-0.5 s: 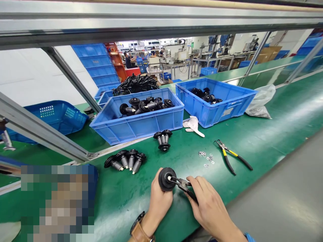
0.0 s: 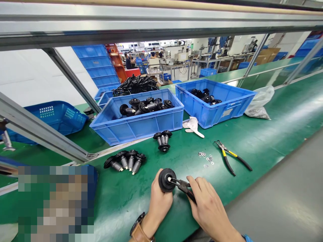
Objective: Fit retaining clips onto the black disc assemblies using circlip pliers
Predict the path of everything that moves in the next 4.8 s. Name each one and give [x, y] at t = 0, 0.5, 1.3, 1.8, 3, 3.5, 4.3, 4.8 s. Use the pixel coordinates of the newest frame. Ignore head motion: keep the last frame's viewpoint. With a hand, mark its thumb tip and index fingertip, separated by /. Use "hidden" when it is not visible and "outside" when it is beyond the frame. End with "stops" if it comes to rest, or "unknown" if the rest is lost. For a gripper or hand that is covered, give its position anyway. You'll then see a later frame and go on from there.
black-handled circlip pliers: [187, 190] [184, 189] [199, 176] stops
yellow-and-black circlip pliers: [230, 156] [230, 156] [227, 157] [191, 191] [191, 191] [191, 193] [190, 191] [189, 190]
left hand: [169, 182]/[173, 182] [168, 180]/[169, 174] [170, 180]/[170, 173] [170, 181]/[172, 179] [168, 183]/[171, 183] stops
right hand: [192, 192]/[186, 178] [187, 192]/[185, 175] [224, 163]/[228, 152] [193, 196]/[190, 183] [199, 196]/[191, 183] [200, 197]/[193, 191] [196, 194]/[189, 181] [198, 196]/[189, 179]

